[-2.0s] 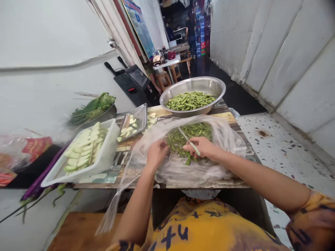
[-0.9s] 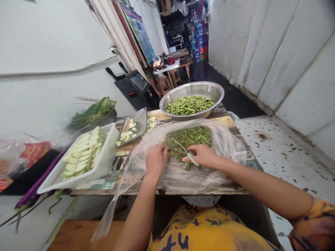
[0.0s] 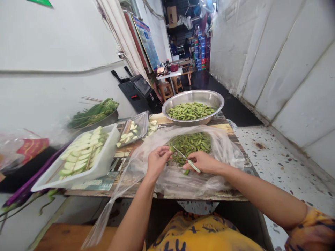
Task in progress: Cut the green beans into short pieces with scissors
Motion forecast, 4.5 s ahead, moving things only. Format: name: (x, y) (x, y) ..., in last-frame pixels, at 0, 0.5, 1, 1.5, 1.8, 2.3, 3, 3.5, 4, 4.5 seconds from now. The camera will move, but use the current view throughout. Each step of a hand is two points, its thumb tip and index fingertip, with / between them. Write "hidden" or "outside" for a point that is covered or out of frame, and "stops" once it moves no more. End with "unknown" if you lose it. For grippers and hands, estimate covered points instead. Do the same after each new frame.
handful of green bean pods: (170, 150) (175, 154) (171, 151) (170, 151) (174, 156) (174, 154) (173, 153) (175, 153) (172, 151) (177, 154)
left hand: (173, 151)/(169, 148) (179, 154)/(177, 152) (174, 152)/(172, 149) (173, 152)/(173, 149) (178, 154)/(178, 157) (175, 155)/(175, 153) (176, 153)/(176, 155) (179, 153)/(178, 154) (175, 151)/(170, 150) (178, 152)/(175, 154)

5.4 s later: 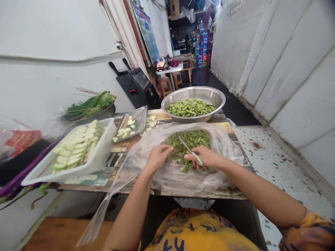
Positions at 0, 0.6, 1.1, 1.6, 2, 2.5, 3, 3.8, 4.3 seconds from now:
scissors with pale green handles: (191, 152) (191, 151) (190, 156) (189, 159) (187, 161) (188, 157) (188, 158) (195, 145) (191, 157)
handful of green bean pods: (172, 149) (177, 153) (173, 150) (173, 148) (170, 152) (171, 154) (175, 152) (186, 156) (178, 151)
left hand: (173, 148)/(174, 150) (180, 155)/(176, 158) (176, 150)/(174, 149) (176, 148)/(175, 150) (176, 153)/(174, 157) (174, 151)/(172, 153) (177, 150)/(175, 155) (188, 158)/(188, 159) (181, 151)/(178, 157)
right hand: (183, 157)/(192, 162) (184, 156)/(193, 162) (184, 163)/(193, 167) (182, 164)/(189, 167) (182, 169)/(191, 169) (182, 165)/(189, 168) (180, 166)/(189, 170) (187, 149)/(196, 154) (186, 166)/(192, 168)

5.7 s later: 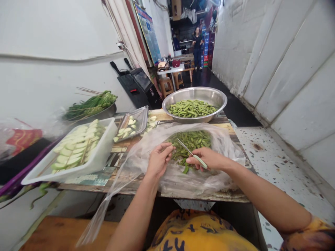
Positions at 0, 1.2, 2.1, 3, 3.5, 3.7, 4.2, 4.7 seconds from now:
scissors with pale green handles: (192, 154) (191, 158) (196, 147) (196, 146) (194, 151) (193, 153) (193, 153) (191, 157)
handful of green bean pods: (172, 146) (169, 153) hidden hidden hidden hidden hidden hidden
handful of green bean pods: hidden hidden hidden hidden (175, 145) (170, 146) (177, 148) (176, 153)
left hand: (174, 147)/(171, 144) (176, 153)/(176, 150) (195, 89)/(191, 78) (168, 151)/(169, 145) (174, 150)/(177, 140) (172, 147)/(171, 142) (179, 152)/(178, 147) (180, 153)/(178, 152)
right hand: (186, 162)/(193, 166) (185, 166)/(195, 170) (188, 152)/(199, 158) (191, 150)/(201, 155) (187, 157)/(197, 160) (186, 158)/(196, 166) (186, 159)/(196, 164) (184, 164)/(196, 169)

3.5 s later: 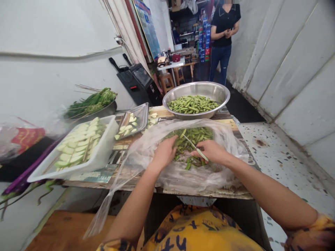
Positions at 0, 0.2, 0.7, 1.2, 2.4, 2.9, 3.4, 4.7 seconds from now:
scissors with pale green handles: (196, 148) (194, 150) (194, 150) (192, 154) (195, 145) (198, 141) (194, 149) (193, 151)
handful of green bean pods: (176, 142) (171, 143) (178, 145) (177, 150) (169, 146) (184, 142) (175, 140) (173, 145)
left hand: (175, 147)/(178, 137) (173, 144)/(172, 140) (180, 149)/(179, 144) (181, 150)/(179, 150) (168, 145)/(165, 143) (187, 145)/(186, 145) (181, 139)/(179, 139) (182, 144)/(180, 143)
right hand: (189, 154)/(199, 157) (187, 156)/(198, 163) (187, 156)/(198, 161) (186, 161)/(198, 166) (187, 150)/(196, 156) (189, 146)/(198, 150) (188, 154)/(195, 159) (187, 160)/(193, 162)

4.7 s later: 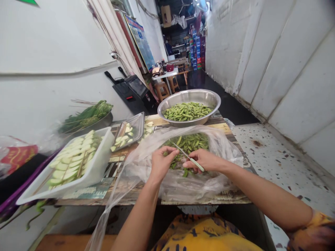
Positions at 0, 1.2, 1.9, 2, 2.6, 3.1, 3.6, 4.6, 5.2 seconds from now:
scissors with pale green handles: (189, 158) (188, 160) (189, 158) (191, 155) (194, 149) (192, 154) (191, 157) (190, 156) (189, 158)
handful of green bean pods: (169, 153) (163, 158) (149, 95) hidden hidden hidden hidden hidden hidden
handful of green bean pods: hidden hidden hidden hidden (179, 140) (173, 150) (175, 153) (172, 155) (177, 155)
left hand: (178, 151)/(176, 151) (175, 150)/(173, 150) (150, 94)/(149, 91) (163, 89)/(156, 83) (181, 140)/(181, 142) (176, 147)/(177, 152) (179, 151)/(178, 157) (174, 151)/(171, 151) (178, 152)/(176, 152)
right hand: (183, 167)/(190, 168) (180, 169)/(186, 169) (183, 165)/(192, 168) (185, 159)/(194, 163) (189, 151)/(197, 154) (185, 162)/(197, 165) (183, 164)/(195, 168) (182, 162)/(191, 166) (181, 165)/(191, 169)

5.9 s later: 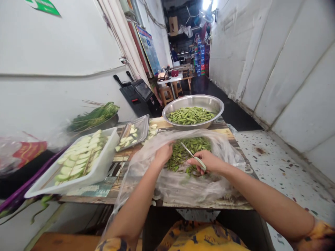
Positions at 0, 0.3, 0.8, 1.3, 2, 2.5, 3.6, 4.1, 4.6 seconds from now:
scissors with pale green handles: (194, 157) (195, 154) (196, 154) (194, 158) (192, 161) (191, 160) (195, 154) (200, 150) (201, 153)
handful of green bean pods: (172, 146) (176, 146) (182, 146) (180, 151) (174, 152) (179, 157) hidden hidden hidden
right hand: (186, 162)/(197, 167) (187, 159)/(197, 164) (187, 158)/(198, 163) (187, 163)/(196, 168) (184, 165)/(192, 171) (183, 164)/(190, 172) (188, 154)/(191, 162) (192, 146)/(193, 154) (191, 150)/(192, 157)

